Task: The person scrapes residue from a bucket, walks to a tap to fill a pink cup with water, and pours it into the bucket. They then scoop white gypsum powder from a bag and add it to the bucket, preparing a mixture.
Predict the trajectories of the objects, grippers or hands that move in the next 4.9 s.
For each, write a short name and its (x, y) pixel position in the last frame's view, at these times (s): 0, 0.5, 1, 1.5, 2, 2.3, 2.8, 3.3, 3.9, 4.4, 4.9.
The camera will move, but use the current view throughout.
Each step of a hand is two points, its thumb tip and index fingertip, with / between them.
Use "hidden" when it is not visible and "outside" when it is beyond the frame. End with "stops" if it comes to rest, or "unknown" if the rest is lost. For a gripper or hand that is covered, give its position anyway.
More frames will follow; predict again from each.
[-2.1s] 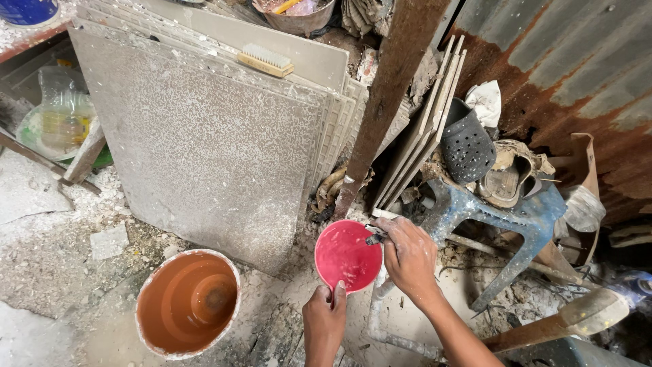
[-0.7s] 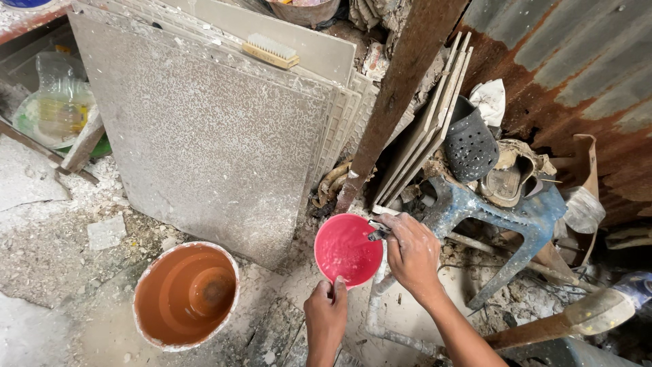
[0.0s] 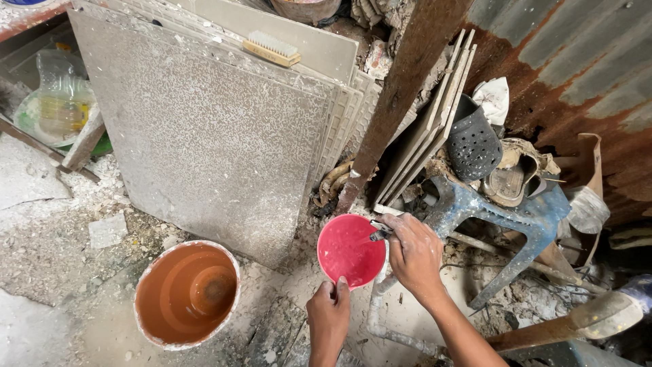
pink plastic dipper cup: (351, 251) (352, 250) (352, 250) (352, 250) (352, 252) (352, 253) (329, 256) (225, 278) (194, 301) (164, 309) (202, 256)
metal tap handle: (385, 228) (385, 229) (384, 229) (383, 228) (383, 229) (385, 231) (400, 241) (397, 245) stops
left hand: (344, 281)/(342, 299) (343, 281)/(342, 299) (343, 282)/(343, 296) (343, 278)/(344, 296) (341, 281)/(344, 296) (341, 281)/(343, 293) (318, 285)/(319, 301) (227, 308)/(233, 326) (208, 315)/(197, 325) (189, 330)/(179, 335) (221, 296)/(212, 292)
right hand: (396, 233)/(384, 219) (397, 235)/(384, 219) (398, 236)/(386, 220) (398, 236)/(385, 220) (399, 235)/(385, 221) (402, 236)/(385, 226) (415, 246)/(401, 252) (294, 285)/(287, 291) (244, 287)/(238, 288) (246, 290)/(240, 290) (357, 293)/(339, 278)

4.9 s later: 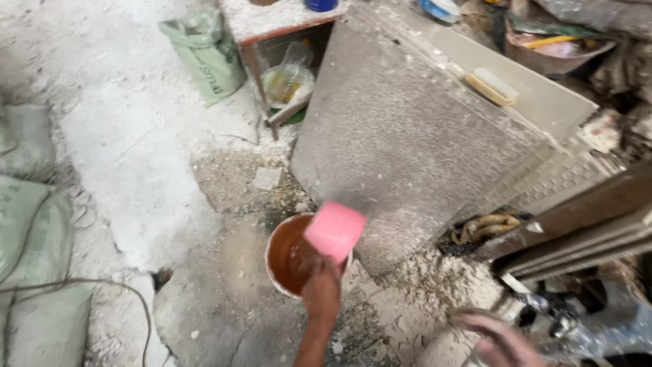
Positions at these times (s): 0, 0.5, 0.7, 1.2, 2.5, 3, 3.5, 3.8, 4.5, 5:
pink plastic dipper cup: (335, 230) (496, 308) (490, 303) (495, 301) (483, 293) (475, 288) (474, 287) (474, 289) stops
metal tap handle: (561, 323) (561, 323) (569, 310) (553, 294) (545, 287) stops
left hand: (335, 270)/(329, 262) (476, 338)/(455, 331) (469, 338)/(453, 330) (475, 341)/(461, 333) (464, 331)/(453, 325) (456, 325)/(447, 327) (456, 323)/(445, 323) (455, 321)/(445, 324) (454, 326)/(447, 328) (453, 326)/(447, 332)
right hand: (474, 340)/(459, 315) (554, 340)/(563, 321) (531, 307)/(556, 290) (528, 289)/(555, 299) (559, 292)/(552, 287) (559, 299)/(538, 280) stops

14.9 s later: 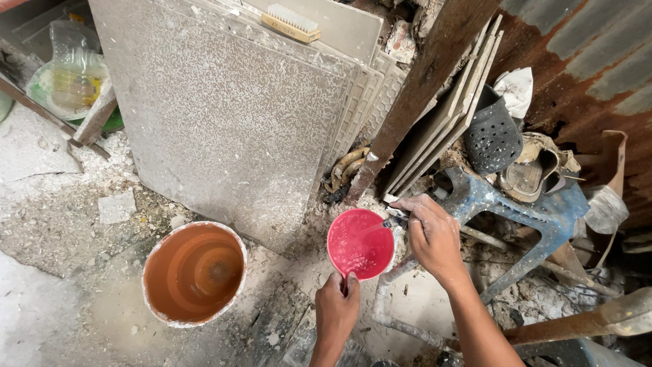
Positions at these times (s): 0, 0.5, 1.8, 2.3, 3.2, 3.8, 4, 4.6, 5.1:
pink plastic dipper cup: (361, 244) (361, 244) (148, 305) (126, 308) outside (373, 2) stops
orange bucket with white-crusted rim: (195, 273) (195, 273) (195, 273) (195, 273) (195, 273) (195, 273) (195, 273) (201, 278) outside
metal tap handle: (398, 214) (400, 217) (419, 234) (419, 234) (419, 234) (419, 234) (419, 234) hidden hidden
left hand: (353, 278)/(353, 290) (352, 278)/(353, 291) (176, 325)/(170, 341) (169, 327)/(159, 336) (259, 97)/(276, 58) (275, 93)/(287, 53) (160, 236)/(147, 233) (168, 308)/(176, 322) outside
right hand: (419, 216)/(399, 204) (419, 219)/(398, 213) (271, 279)/(267, 268) (249, 272)/(259, 256) (348, 268)/(339, 258) (300, 284)/(296, 276) (273, 271)/(274, 261) (248, 247)/(260, 252) (120, 230)/(161, 247)

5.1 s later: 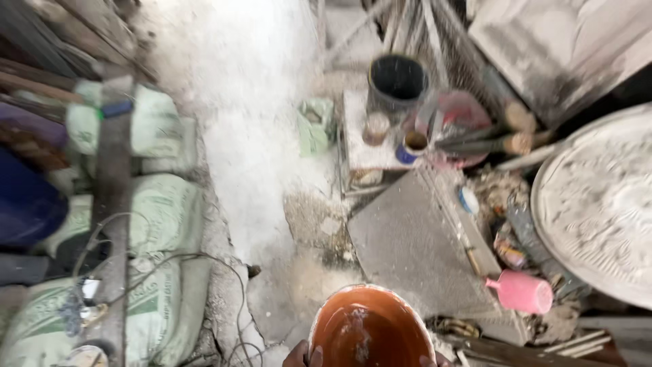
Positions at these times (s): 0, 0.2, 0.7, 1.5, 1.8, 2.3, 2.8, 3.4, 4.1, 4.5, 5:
orange bucket with white-crusted rim: (370, 334) (369, 319) (343, 215) outside outside outside outside outside outside outside outside
left hand: (318, 341)/(312, 350) (303, 331)/(297, 344) (286, 227)/(272, 244) (226, 6)/(217, 15) outside outside outside outside outside outside outside
right hand: (415, 322)/(413, 325) (424, 307)/(420, 306) (405, 226)/(398, 220) (317, 38)/(315, 40) outside outside outside outside outside outside outside

